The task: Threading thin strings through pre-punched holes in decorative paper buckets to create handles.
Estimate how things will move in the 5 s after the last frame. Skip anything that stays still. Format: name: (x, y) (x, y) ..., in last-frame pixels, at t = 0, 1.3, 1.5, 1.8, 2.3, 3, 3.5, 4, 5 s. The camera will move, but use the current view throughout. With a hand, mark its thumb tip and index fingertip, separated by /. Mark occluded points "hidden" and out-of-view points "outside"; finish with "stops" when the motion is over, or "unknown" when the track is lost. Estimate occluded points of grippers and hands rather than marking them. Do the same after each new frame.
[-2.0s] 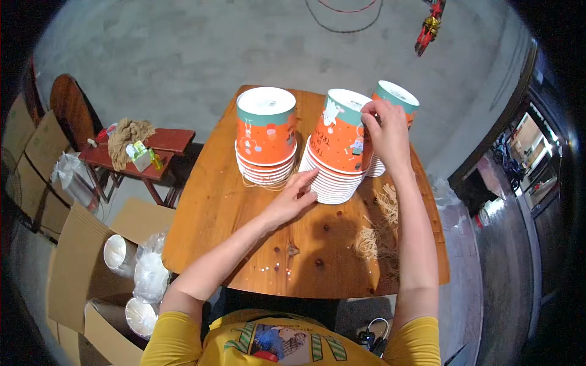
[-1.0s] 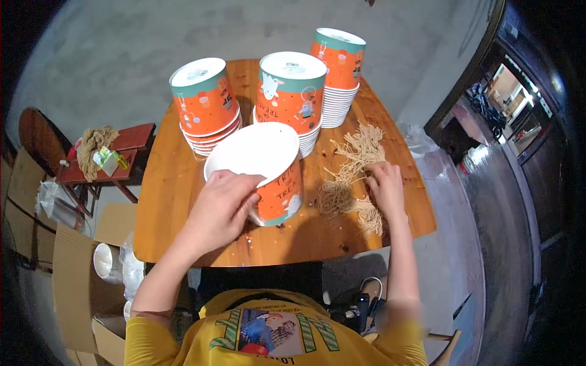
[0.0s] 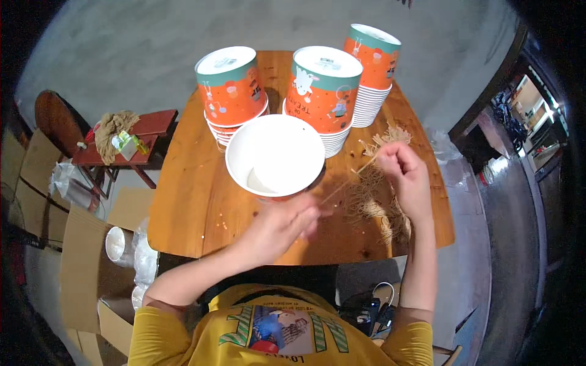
orange Halloween paper bucket: (275, 160) (274, 162) (280, 163) (284, 161) (286, 161) (285, 161) (283, 158) stops
thin beige string: (348, 181) (307, 214) (304, 217) (310, 214) (309, 205) (309, 198) (306, 174) (318, 185) (325, 180)
left hand: (316, 212)/(324, 214) (254, 201)/(267, 189) (269, 204)/(284, 189) (280, 199)/(300, 182) (292, 200)/(304, 183) (303, 190)/(296, 189) (306, 178)/(311, 166) (311, 180)/(314, 177) (322, 183)/(320, 187)
right hand: (383, 157)/(380, 160) (301, 215)/(304, 216) (295, 215)/(300, 211) (300, 207)/(308, 208) (302, 201)/(311, 204) (302, 202)/(307, 204) (310, 184)/(310, 184) (328, 186)/(330, 179) (319, 195)/(326, 194)

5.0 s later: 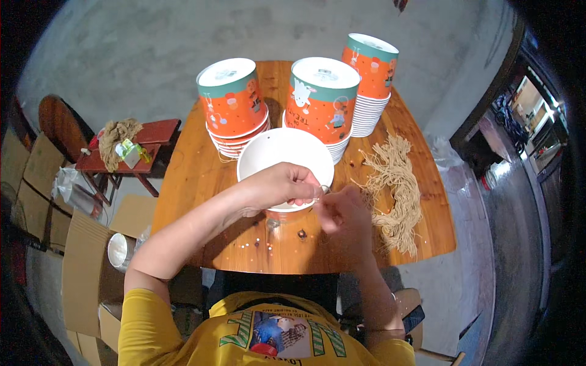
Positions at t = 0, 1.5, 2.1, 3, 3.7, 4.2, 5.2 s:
thin beige string: (323, 190) (313, 199) (311, 200) (308, 197) (309, 199) (308, 204) (317, 204)
left hand: (319, 193)/(318, 197) (301, 196)/(301, 191) (300, 195)/(300, 192) (297, 198)/(296, 192) (295, 196)/(293, 191) (294, 197)/(293, 191) (303, 201)/(306, 181)
right hand: (317, 205)/(324, 204) (310, 202)/(318, 201) (310, 204)/(317, 205) (307, 203)/(312, 201) (307, 202)/(310, 201) (305, 205)/(308, 204) (310, 206)/(316, 200)

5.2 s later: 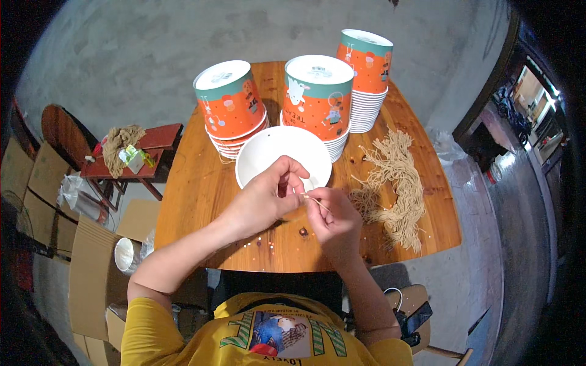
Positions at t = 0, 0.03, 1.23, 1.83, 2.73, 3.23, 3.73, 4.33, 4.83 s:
orange Halloween paper bucket: (283, 166) (283, 166) (282, 164) (285, 164) (292, 177) (292, 176) (283, 177) stops
thin beige string: (315, 201) (315, 201) (311, 195) (310, 200) (284, 183) (283, 183) (287, 178) (284, 178) (313, 157)
left hand: (301, 198)/(303, 178) (301, 198)/(304, 178) (301, 191)/(296, 189) (299, 190)/(294, 187) (283, 195)/(278, 196) (280, 195)/(274, 195) (275, 218)/(273, 208) (270, 222)/(271, 212) (234, 201)/(240, 189)
right hand: (309, 203)/(314, 197) (309, 203)/(314, 197) (319, 198)/(325, 192) (325, 207)/(327, 204) (291, 175)/(291, 174) (291, 174)/(294, 173) (299, 156)/(303, 158) (293, 162)/(298, 158) (328, 139)/(320, 141)

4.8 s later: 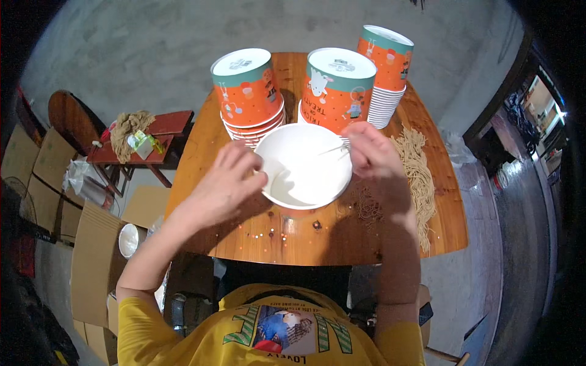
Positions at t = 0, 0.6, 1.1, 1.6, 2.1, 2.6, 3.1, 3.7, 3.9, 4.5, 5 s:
orange Halloween paper bucket: (303, 167) (268, 174) (268, 174) (268, 174) (268, 174) (264, 174) (264, 174) (271, 176) (270, 175) (277, 174) (282, 175)
thin beige string: (332, 150) (310, 171) (320, 180) (303, 161) (312, 157) (304, 158) (303, 157) (321, 161) (322, 159) (320, 188) (328, 180)
left hand: (249, 191)/(256, 179) (328, 198)/(325, 176) (306, 191)/(307, 186) (322, 197)/(336, 179) (295, 188)/(302, 173) (291, 191)/(293, 181) (299, 191)/(295, 189) (312, 183)/(312, 175) (312, 185)/(313, 181) (321, 181)/(322, 183) (328, 191)/(326, 191)
right hand: (349, 133)/(341, 134) (347, 132)/(336, 133) (356, 155)/(352, 151) (329, 186)/(325, 174) (322, 200)/(326, 202) (309, 203)/(315, 202) (306, 200)/(311, 198) (316, 189)/(323, 184) (319, 188)/(324, 181) (321, 196)/(325, 188) (333, 177)/(334, 173)

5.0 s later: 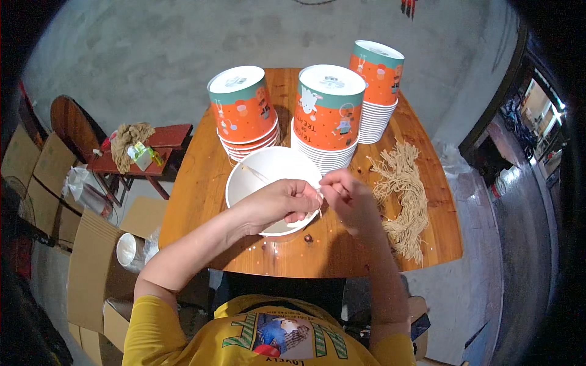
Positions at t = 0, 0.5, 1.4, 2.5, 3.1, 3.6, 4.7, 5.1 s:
thin beige string: (319, 195) (322, 198) (328, 198) (329, 210) (323, 203) stops
left hand: (318, 205)/(316, 205) (316, 203)/(317, 200) (327, 206)/(323, 210) (325, 206)/(327, 203) (318, 207)/(321, 194) (310, 208)/(317, 194) (316, 214)/(317, 207) (313, 208)/(313, 202)
right hand: (323, 192)/(325, 188) (332, 199)/(332, 196) (332, 210)/(334, 201) (318, 218)/(326, 215) (325, 209)/(331, 204) (327, 211)/(333, 207) (326, 211)/(331, 210) (324, 213)/(328, 211)

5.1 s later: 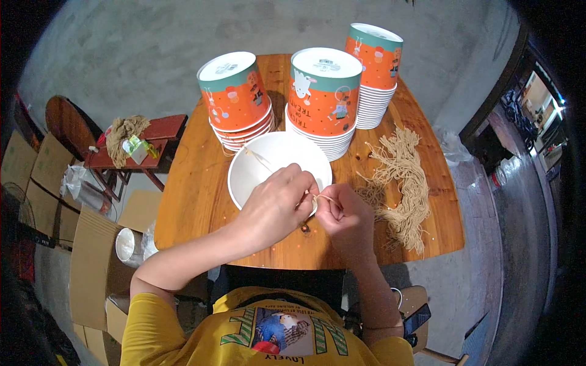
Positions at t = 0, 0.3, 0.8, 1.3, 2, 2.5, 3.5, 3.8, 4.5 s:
left hand: (309, 198)/(309, 191) (309, 197)/(306, 193) (311, 198)/(312, 178) (314, 201)/(315, 175) (316, 203)/(318, 179) (315, 201)/(316, 182) (316, 204)/(319, 183) stops
right hand: (321, 202)/(326, 200) (320, 202)/(325, 201) (325, 201)/(330, 197) (321, 214)/(329, 205) (322, 210)/(327, 200) (325, 205)/(328, 200) (329, 208)/(334, 202) (326, 207)/(331, 198) (330, 199)/(335, 196)

